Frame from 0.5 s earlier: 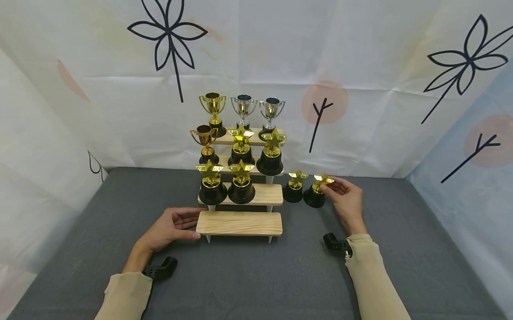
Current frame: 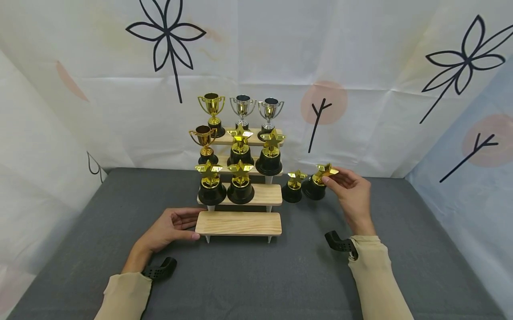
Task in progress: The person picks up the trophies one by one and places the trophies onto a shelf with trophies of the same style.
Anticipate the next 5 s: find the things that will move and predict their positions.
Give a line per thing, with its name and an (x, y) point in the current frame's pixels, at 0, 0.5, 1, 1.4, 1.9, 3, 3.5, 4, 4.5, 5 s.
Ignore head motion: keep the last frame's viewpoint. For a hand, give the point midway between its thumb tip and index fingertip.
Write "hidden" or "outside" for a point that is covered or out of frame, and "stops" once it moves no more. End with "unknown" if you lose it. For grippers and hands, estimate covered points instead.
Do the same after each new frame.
gold star trophy with black base: (318, 182) (309, 181) (297, 185) (284, 186) (270, 185) stops
right hand: (326, 173) (318, 172) (305, 175) (290, 176) (275, 175) (293, 170) (313, 166) (305, 173) (298, 177) (300, 177)

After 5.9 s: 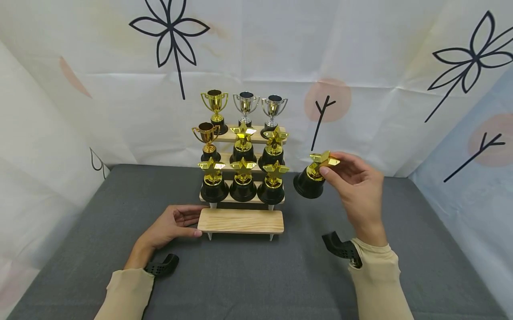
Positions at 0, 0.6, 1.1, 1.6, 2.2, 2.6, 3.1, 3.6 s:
gold star trophy with black base: (314, 175) (290, 195) (257, 209) (234, 217) (220, 221) (213, 218) (211, 215) hidden
right hand: (325, 163) (298, 183) (262, 198) (235, 207) (219, 209) (211, 206) (209, 203) unknown

